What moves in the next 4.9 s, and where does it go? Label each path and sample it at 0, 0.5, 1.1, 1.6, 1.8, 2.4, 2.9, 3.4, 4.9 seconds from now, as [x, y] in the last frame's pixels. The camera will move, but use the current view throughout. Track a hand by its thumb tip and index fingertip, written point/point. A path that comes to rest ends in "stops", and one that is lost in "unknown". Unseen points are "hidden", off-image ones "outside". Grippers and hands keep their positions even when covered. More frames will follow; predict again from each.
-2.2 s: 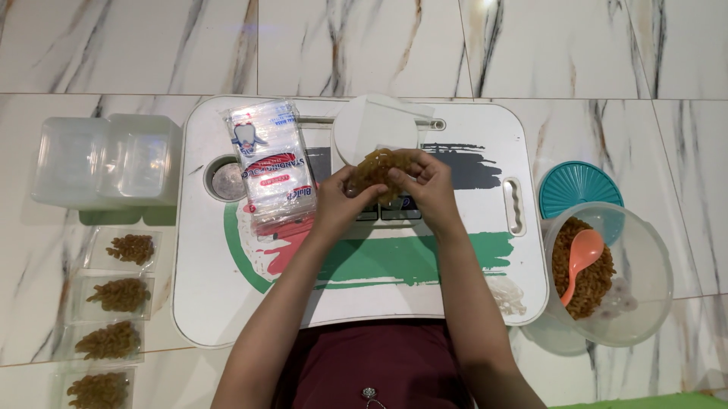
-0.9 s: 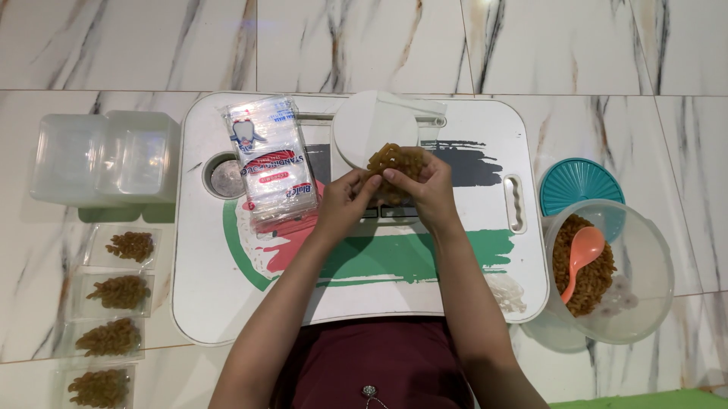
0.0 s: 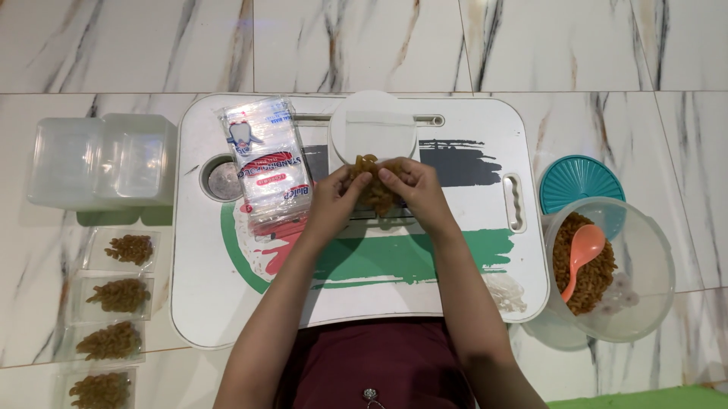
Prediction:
clear pouch filled with brown macaroni: [375, 174] [378, 178] [376, 179] [366, 183] [366, 189] [24, 305] [104, 267] [119, 253] hidden
left hand: [368, 174]/[371, 175] [374, 179]/[372, 188] [369, 178]/[369, 176] [369, 178]/[367, 176] [360, 192]/[360, 178] [18, 303]/[12, 300] [98, 272]/[100, 266] [122, 254]/[111, 257] [116, 224]/[74, 225]
right hand: [379, 171]/[377, 167] [383, 175]/[380, 173] [377, 180]/[376, 175] [373, 187]/[371, 180] [378, 187]/[375, 177] [370, 203]/[360, 188] [383, 199]/[370, 187] [391, 194]/[383, 187] [267, 242]/[265, 233]

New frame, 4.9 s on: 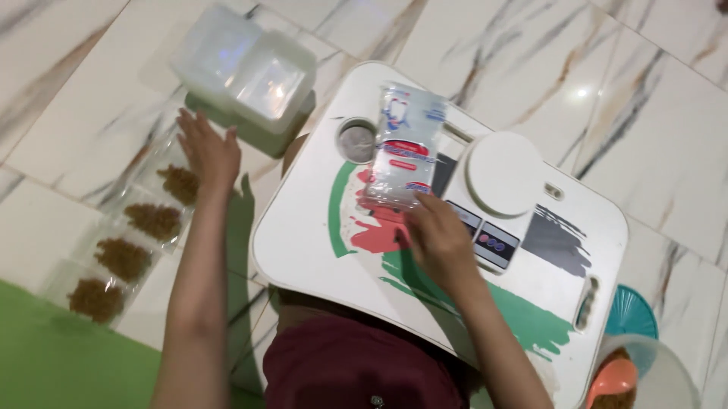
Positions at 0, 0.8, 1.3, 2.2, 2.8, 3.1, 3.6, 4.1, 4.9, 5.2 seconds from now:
clear plastic pouch: hidden hidden hidden hidden [441, 234] [578, 173] [537, 155] [521, 162] [525, 164] [520, 167]
left hand: [232, 128]/[197, 110] [373, 184]/[380, 180] [377, 189]/[382, 180] [380, 192]/[389, 177] [384, 197]/[393, 177] [449, 222]/[449, 185] [508, 196]/[511, 189] [500, 206]/[507, 197] [514, 216]/[508, 202] [507, 210]/[502, 210]
right hand: [404, 218]/[408, 209] [392, 188]/[394, 173] [393, 189]/[394, 184] [420, 191]/[420, 198] [506, 235]/[488, 236] [584, 218]/[586, 211] [517, 204]/[529, 195] [510, 207]/[523, 194] [513, 207]/[515, 199] [510, 210]/[512, 205]

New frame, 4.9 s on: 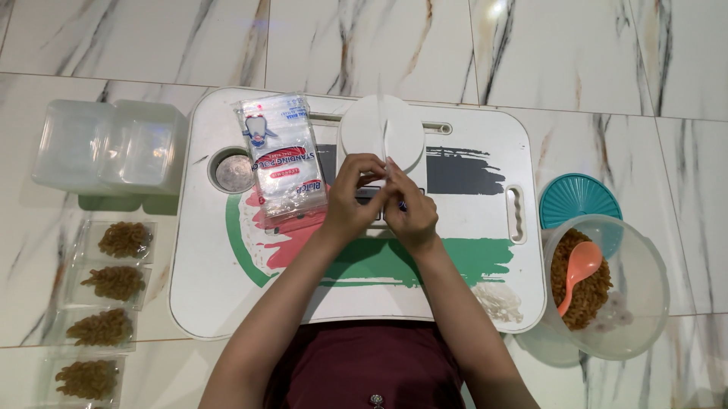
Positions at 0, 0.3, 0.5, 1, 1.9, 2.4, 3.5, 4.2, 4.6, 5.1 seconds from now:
clear plastic pouch: [383, 131] [381, 135] [383, 135] [379, 135] [383, 142] [383, 136] [373, 167] [372, 171] [375, 163] [373, 173]
left hand: [396, 183]/[384, 172] [388, 180]/[386, 181] [386, 180]/[385, 182] [382, 176]/[384, 181] [383, 179]/[377, 184] [374, 173]/[374, 171] [325, 141]/[320, 142] [332, 148]/[333, 148] [331, 151]/[335, 152] [333, 148]/[333, 146]
right hand: [394, 174]/[390, 166] [393, 178]/[391, 173] [392, 177]/[390, 172] [395, 176]/[391, 170] [395, 169]/[391, 149] [404, 162]/[400, 146] [386, 184]/[395, 154] [391, 180]/[382, 168] [400, 176]/[388, 164] [396, 189]/[382, 176]

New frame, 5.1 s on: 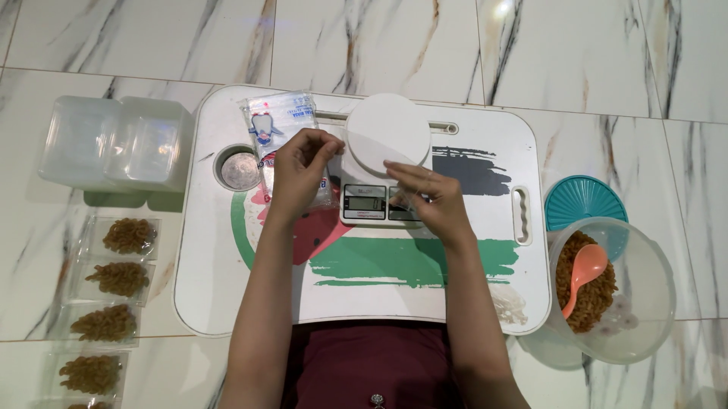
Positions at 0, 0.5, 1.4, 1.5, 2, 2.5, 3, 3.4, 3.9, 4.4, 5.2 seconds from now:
clear plastic pouch: [378, 170] [381, 172] [395, 151] [396, 147] [392, 157] [381, 160] [382, 164] [382, 166] [377, 174] [389, 155] [386, 186]
left hand: [338, 144]/[338, 143] [340, 147]/[343, 146] [341, 150]/[339, 143] [339, 148]/[337, 148] [351, 157]/[341, 150] [332, 142]/[332, 142] [342, 146]/[341, 147] [344, 148]/[343, 150] [335, 143]/[336, 146] [344, 158]/[343, 156] [395, 196]/[419, 165]
right hand: [401, 187]/[387, 174] [405, 182]/[391, 166] [416, 183]/[415, 148] [426, 177]/[415, 148] [426, 164]/[398, 165] [403, 187]/[387, 178] [402, 175]/[398, 165] [409, 180]/[396, 165] [382, 198]/[392, 159] [393, 191]/[406, 152] [380, 191]/[387, 188]

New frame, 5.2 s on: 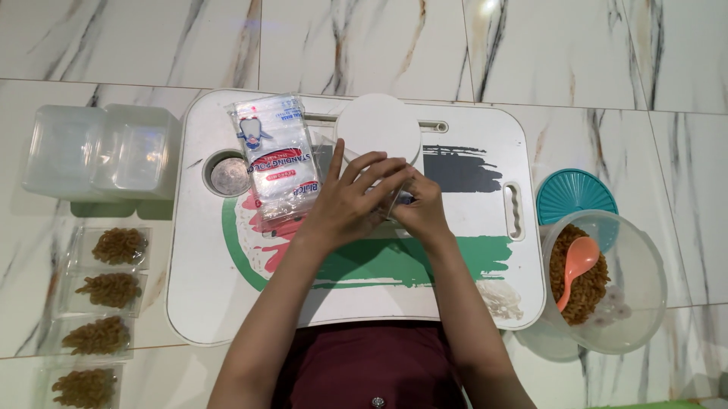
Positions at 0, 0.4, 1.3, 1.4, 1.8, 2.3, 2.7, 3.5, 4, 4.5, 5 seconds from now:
clear plastic pouch: [379, 187] [365, 197] [359, 186] [359, 186] [359, 187] [357, 185] [357, 185] [357, 187] [358, 187] [372, 180] [381, 181]
orange plastic spoon: [579, 262] [579, 262] [577, 257] [598, 271] [580, 263] [558, 252] [597, 264] [564, 254] [566, 246] [586, 237] [457, 168]
left hand: [388, 197]/[411, 166] [384, 193]/[397, 168] [372, 189]/[369, 160] [376, 190]/[366, 158] [380, 188]/[364, 158] [380, 191]/[359, 157] [379, 195]/[357, 158] [380, 197]/[356, 157] [382, 200]/[357, 154] [400, 202]/[376, 141] [407, 202]/[381, 143]
right hand: [373, 192]/[380, 190] [470, 201]/[465, 186] [582, 290]/[585, 286] [593, 298]/[598, 295] [563, 293]/[565, 303] [585, 262]/[581, 264] [620, 289]/[618, 289] [577, 275]/[568, 280] [578, 277]/[572, 276] [609, 273]/[603, 271] [507, 195]/[500, 186]

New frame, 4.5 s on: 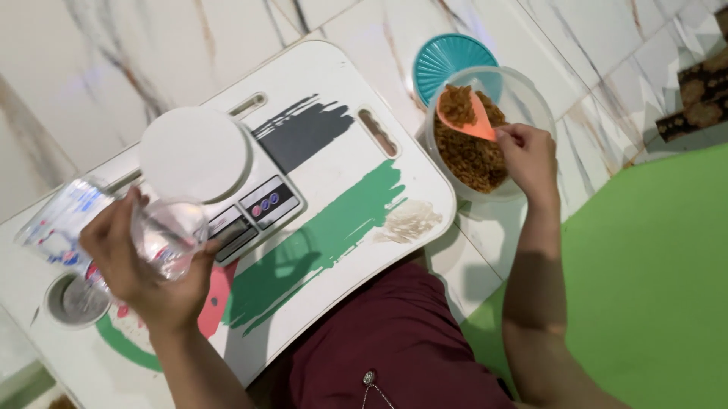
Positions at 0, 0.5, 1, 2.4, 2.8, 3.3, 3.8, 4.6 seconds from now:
clear plastic pouch: [173, 234] [201, 216] [210, 202] [186, 219] [183, 222] [199, 213] [200, 203] [196, 156]
orange plastic spoon: [466, 114] [262, 156] [207, 187] [480, 119] [475, 118] [370, 116] [189, 178] [398, 125]
left hand: [228, 230]/[140, 192] [248, 215]/[167, 178] [251, 207]/[171, 176] [229, 211]/[154, 185] [220, 211]/[144, 185] [251, 205]/[162, 173] [241, 199]/[151, 170] [270, 155]/[214, 92]
right hand: [501, 137]/[497, 136] [328, 151]/[320, 143] [261, 156]/[280, 165] [500, 137]/[499, 141] [503, 138]/[498, 144] [427, 134]/[424, 124] [262, 176]/[251, 164] [443, 141]/[445, 130]

